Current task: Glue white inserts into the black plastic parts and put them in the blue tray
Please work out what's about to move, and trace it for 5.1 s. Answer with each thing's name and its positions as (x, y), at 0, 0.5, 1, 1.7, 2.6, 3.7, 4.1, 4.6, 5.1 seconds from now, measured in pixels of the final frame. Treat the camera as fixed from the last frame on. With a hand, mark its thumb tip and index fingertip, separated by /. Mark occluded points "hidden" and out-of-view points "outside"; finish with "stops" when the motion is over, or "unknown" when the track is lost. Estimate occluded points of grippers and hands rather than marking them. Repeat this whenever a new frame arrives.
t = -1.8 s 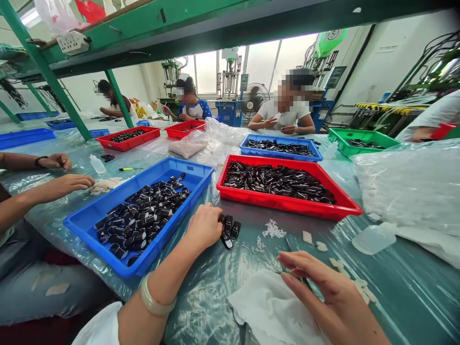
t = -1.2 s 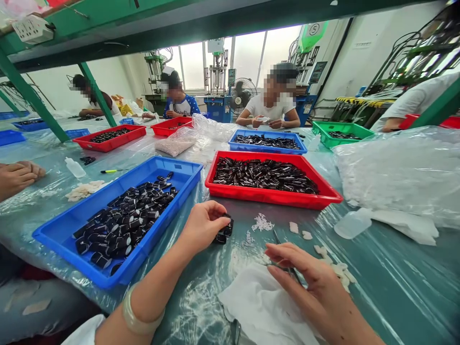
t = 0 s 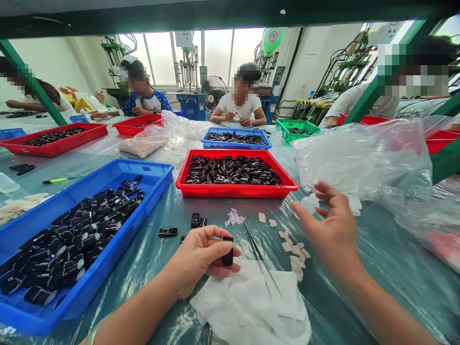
translucent glue bottle: (308, 205) (305, 205) (267, 230) (262, 242) (261, 244) (262, 250) stops
black plastic part: (227, 252) (228, 251) (237, 259) (240, 268) (241, 272) (242, 278) stops
left hand: (238, 239)/(231, 240) (228, 225)/(232, 240) (245, 264)/(246, 258) (247, 278)/(253, 274) (246, 282)/(252, 279) (246, 288)/(253, 284) (247, 288)/(254, 286) stops
right hand: (291, 199)/(316, 181) (293, 204)/(295, 200) (278, 226)/(260, 213) (277, 231)/(255, 227) (275, 232)/(254, 232) (274, 239)/(254, 240) (274, 244)/(253, 239) (274, 245)/(254, 240) (274, 237)/(254, 236)

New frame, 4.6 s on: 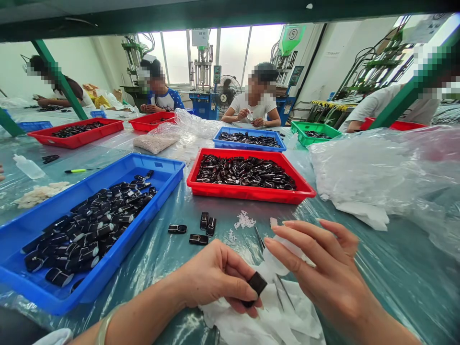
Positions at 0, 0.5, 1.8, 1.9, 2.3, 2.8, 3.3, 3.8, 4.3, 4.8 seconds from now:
translucent glue bottle: (281, 259) (280, 258) (280, 257) (281, 257) (279, 243) (321, 214) stops
black plastic part: (255, 287) (257, 287) (257, 288) (257, 288) (256, 279) (249, 260) (243, 250) (248, 255) (254, 272) (253, 267)
white oval insert: hidden hidden hidden hidden hidden hidden hidden hidden (267, 243) (258, 262)
left hand: (260, 298)/(268, 297) (261, 297)/(269, 298) (261, 299)/(270, 298) (261, 299)/(270, 298) (262, 291)/(267, 286) (259, 272)/(256, 263) (255, 255)/(250, 250) (258, 266)/(254, 258) (263, 285)/(269, 273) (268, 283)/(272, 267)
right hand: (291, 253)/(269, 246) (291, 245)/(269, 242) (290, 244)/(267, 247) (289, 244)/(267, 246) (288, 237)/(269, 226) (308, 212)/(309, 208) (300, 218)/(299, 221) (284, 227)/(287, 235) (276, 245)/(269, 252) (268, 266)/(254, 268)

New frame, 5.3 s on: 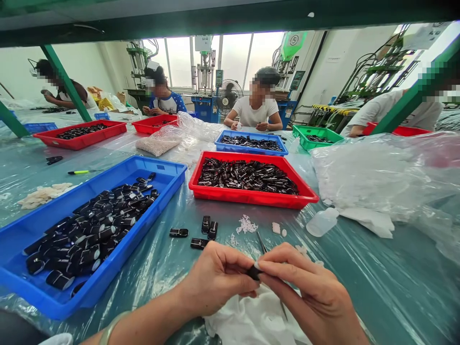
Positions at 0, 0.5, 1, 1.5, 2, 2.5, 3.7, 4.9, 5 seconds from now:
black plastic part: (254, 273) (251, 270) (241, 251) (246, 257) (248, 262) (251, 265) (255, 267) stops
white oval insert: (257, 267) (254, 263) hidden hidden hidden hidden (258, 261) stops
left hand: (260, 289)/(271, 280) (259, 284)/(270, 279) (240, 232)/(247, 247) (240, 231)/(252, 254) (250, 242)/(256, 260) (261, 259)/(259, 269) (264, 279)/(271, 278) (259, 279)/(269, 280) (259, 279)/(269, 281)
right hand: (264, 271)/(254, 274) (260, 271)/(248, 266) (268, 231)/(257, 225) (260, 232)/(259, 236) (257, 234)/(257, 224) (261, 231)/(261, 235) (264, 266)/(259, 267) (259, 262)/(258, 256) (259, 263)/(257, 256)

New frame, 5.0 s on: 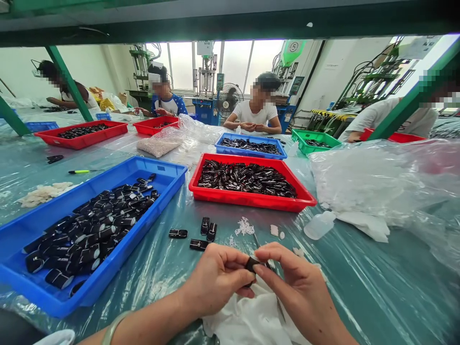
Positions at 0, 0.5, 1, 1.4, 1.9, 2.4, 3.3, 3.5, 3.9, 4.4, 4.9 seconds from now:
translucent glue bottle: (319, 225) (319, 225) (319, 225) (319, 225) (319, 225) (319, 225) (319, 225) (319, 225) (320, 224) (314, 219) (279, 249)
black plastic part: (252, 265) (247, 266) (127, 209) hidden hidden hidden hidden hidden hidden hidden hidden
black plastic part: (199, 245) (199, 245) (199, 245) (199, 245) (234, 260) (243, 267) (243, 267) (244, 267) (243, 264) (246, 264) (253, 274)
left hand: (257, 279)/(266, 281) (252, 276)/(260, 276) (122, 210)/(130, 207) (172, 232)/(181, 230) (227, 267)/(235, 270) (252, 248)/(244, 257) (255, 247)/(251, 269) (256, 249)/(253, 270) (257, 252)/(252, 268) (259, 264)/(255, 271) (264, 293)/(265, 290)
right hand: (256, 264)/(255, 257) (252, 271)/(248, 263) (248, 270)/(242, 255) (248, 269)/(242, 261) (250, 274)/(236, 264) (243, 286)/(236, 264) (291, 239)/(300, 221) (322, 210)/(363, 197) (300, 216)/(341, 207) (303, 217)/(306, 212) (296, 244)/(271, 231)

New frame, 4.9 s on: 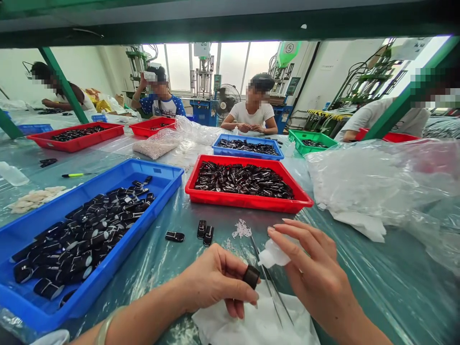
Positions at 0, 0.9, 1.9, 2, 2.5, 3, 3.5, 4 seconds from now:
translucent glue bottle: (276, 253) (274, 262) (276, 266) (276, 266) (276, 267) (274, 261) (316, 223) (315, 227)
black plastic part: (250, 279) (253, 282) (254, 283) (254, 283) (254, 286) (256, 287) (253, 278) (250, 281)
left hand: (261, 300)/(262, 296) (262, 299)/(261, 303) (261, 303)/(257, 306) (261, 303)/(258, 306) (262, 305)/(255, 310) (265, 307)/(259, 313) (266, 302)/(262, 295) (256, 290)/(266, 285)
right hand: (294, 248)/(268, 235) (290, 250)/(264, 246) (287, 255)/(264, 252) (288, 255)/(263, 252) (285, 261)/(263, 253) (286, 251)/(263, 246) (298, 220)/(304, 218) unknown

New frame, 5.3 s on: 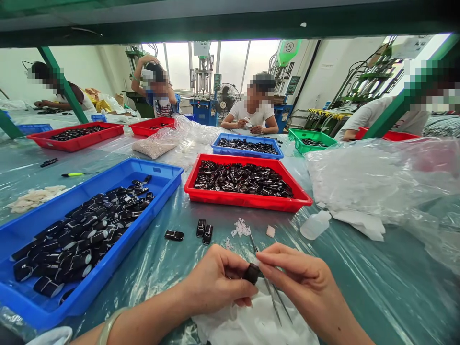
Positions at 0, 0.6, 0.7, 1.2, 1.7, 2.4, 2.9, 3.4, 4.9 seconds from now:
black plastic part: (252, 274) (249, 274) (248, 275) (246, 275) (244, 272) (231, 244) (236, 253) (247, 272) (256, 303)
white oval insert: (257, 262) (252, 262) (251, 262) (249, 265) (247, 264) hidden hidden (258, 270) (264, 299)
left hand: (258, 291)/(255, 293) (255, 290)/(253, 295) (255, 290)/(254, 295) (254, 291)/(248, 297) (250, 287)/(252, 292) (225, 216)/(244, 246) (239, 233)/(247, 261) (255, 286)/(257, 292) (259, 322)/(266, 326)
right hand: (260, 264)/(251, 260) (257, 268)/(248, 273) (257, 268)/(249, 277) (255, 268)/(246, 280) (251, 269)/(240, 273) (241, 254)/(234, 263) (250, 256)/(246, 272) (257, 259)/(259, 264) (268, 299)/(266, 294)

